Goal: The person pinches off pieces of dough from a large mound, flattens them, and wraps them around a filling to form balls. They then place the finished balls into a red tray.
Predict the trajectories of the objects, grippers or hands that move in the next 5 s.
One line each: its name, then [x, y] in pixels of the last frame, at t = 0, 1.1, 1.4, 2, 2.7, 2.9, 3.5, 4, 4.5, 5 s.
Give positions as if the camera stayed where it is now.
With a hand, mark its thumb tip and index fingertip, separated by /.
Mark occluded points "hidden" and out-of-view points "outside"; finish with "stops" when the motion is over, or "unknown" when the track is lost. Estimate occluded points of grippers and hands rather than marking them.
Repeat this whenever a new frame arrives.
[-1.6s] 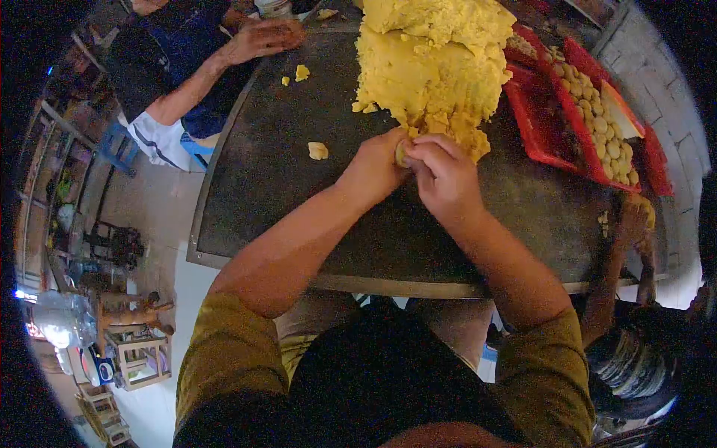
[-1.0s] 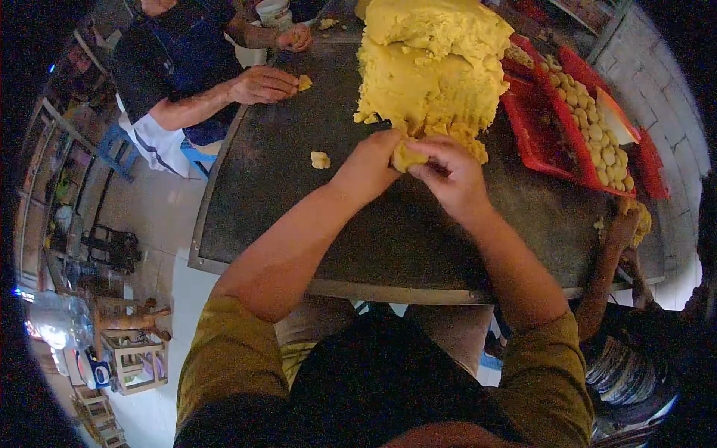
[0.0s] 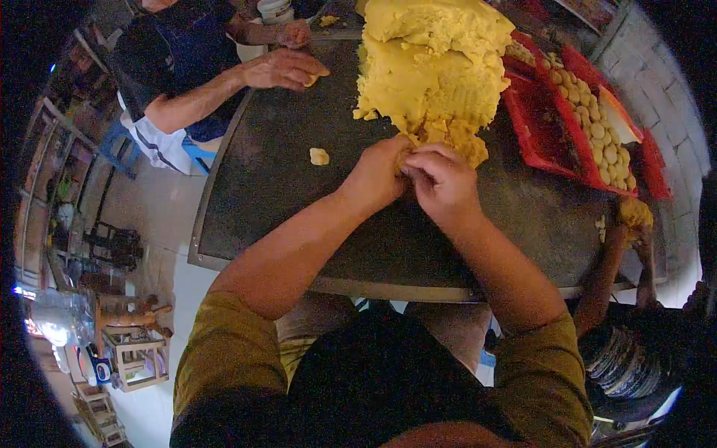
left hand: [410, 174]/[411, 152] [401, 180]/[403, 165] [402, 178]/[401, 170] [414, 171]/[406, 161] [393, 117]/[415, 127] [387, 120]/[411, 134] [377, 114]/[402, 131] [412, 138]/[417, 141] [428, 206]/[432, 162] [392, 127]/[381, 106]
right hand: [414, 168]/[407, 155] [408, 176]/[407, 169] [401, 182]/[404, 168] [394, 179]/[401, 161] [408, 164]/[400, 160] [401, 176]/[395, 168] [402, 174]/[398, 161] [421, 156]/[423, 144] [456, 126]/[451, 131] [421, 183]/[422, 163]

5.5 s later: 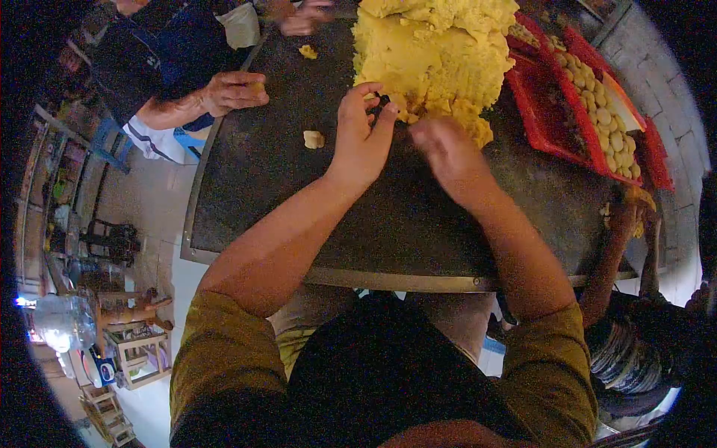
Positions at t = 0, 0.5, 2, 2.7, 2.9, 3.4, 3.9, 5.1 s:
filled dough ball: [429, 147] [448, 136] hidden hidden hidden hidden hidden hidden
lump of yellow filling: hidden hidden hidden hidden hidden [465, 116] [455, 108] [462, 138]
left hand: [389, 108]/[377, 87] [392, 112]/[378, 89] [368, 86]/[350, 66] [319, 127]/[322, 123] [323, 126]/[325, 123] [319, 122]/[321, 115] [325, 119]/[334, 103] [330, 145]/[327, 137]
right hand: [416, 135]/[419, 130] [462, 95]/[433, 120] [600, 107]/[601, 100] [421, 130]/[429, 102] [425, 133]/[431, 113] [440, 116]/[453, 101] [464, 95]/[453, 84] [468, 83]/[462, 118]

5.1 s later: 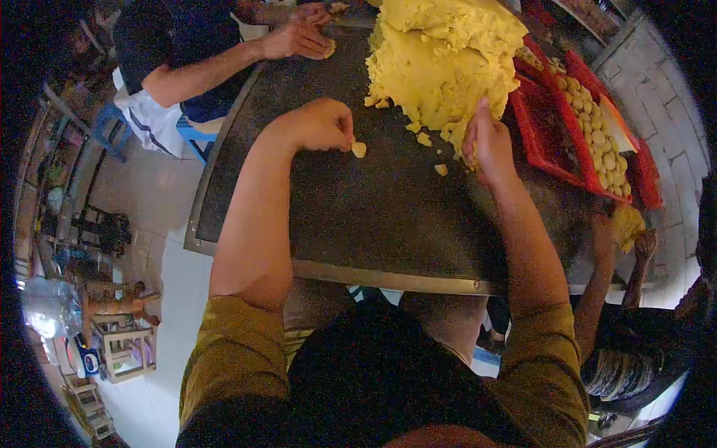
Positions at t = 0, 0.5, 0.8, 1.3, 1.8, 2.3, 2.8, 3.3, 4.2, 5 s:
pale dough wrapper piece: hidden [340, 115] hidden hidden hidden hidden hidden hidden hidden [394, 219]
lump of yellow filling: [470, 151] hidden hidden hidden hidden hidden hidden hidden [478, 139] hidden
left hand: [347, 148]/[344, 140] [338, 117]/[334, 113] [343, 129]/[338, 125] [369, 125]/[359, 117] [381, 117]/[370, 105] [376, 101]/[371, 96] [387, 105]/[376, 88] [392, 135]/[376, 127] [449, 180]/[444, 139] [436, 165]/[437, 135]
right hand: [480, 101]/[471, 132] [455, 124]/[469, 116] [447, 145]/[450, 127] [471, 115]/[463, 114] [471, 108]/[462, 144] [431, 209]/[422, 197] [416, 157]/[423, 149] [405, 197]/[401, 186] [493, 102]/[472, 125] [474, 110]/[469, 143]

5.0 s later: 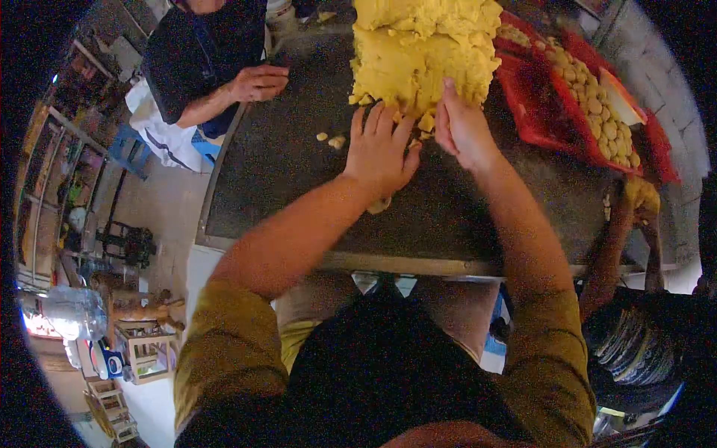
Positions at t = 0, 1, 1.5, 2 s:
pale dough wrapper piece: [379, 204] [365, 176] [386, 210] [381, 245]
left hand: [415, 148]/[410, 119] [387, 127]/[387, 121] [399, 211]/[396, 209] [389, 248]/[388, 239]
right hand: [441, 89]/[442, 122] [370, 183]/[372, 173] [404, 200]/[404, 191] [380, 273]/[385, 259]

